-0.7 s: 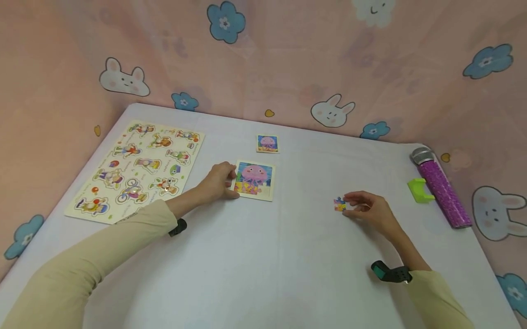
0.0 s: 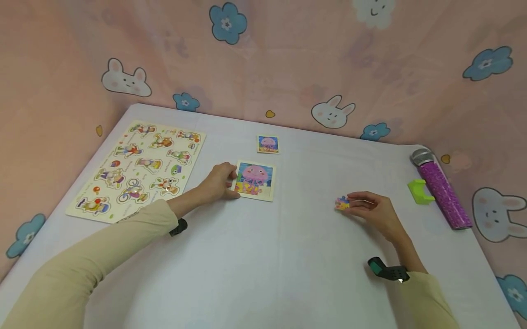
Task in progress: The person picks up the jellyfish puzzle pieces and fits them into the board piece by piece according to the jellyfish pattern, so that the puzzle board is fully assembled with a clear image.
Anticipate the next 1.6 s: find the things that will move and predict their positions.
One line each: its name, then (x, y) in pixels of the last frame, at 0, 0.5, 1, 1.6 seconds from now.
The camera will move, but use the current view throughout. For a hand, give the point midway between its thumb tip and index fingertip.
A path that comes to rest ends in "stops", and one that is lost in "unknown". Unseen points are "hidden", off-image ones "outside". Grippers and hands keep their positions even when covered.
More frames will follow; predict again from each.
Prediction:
colorful jellyfish puzzle piece: (343, 203) (336, 197) (320, 190) (304, 184)
right hand: (354, 203) (348, 197) (333, 189) (317, 184)

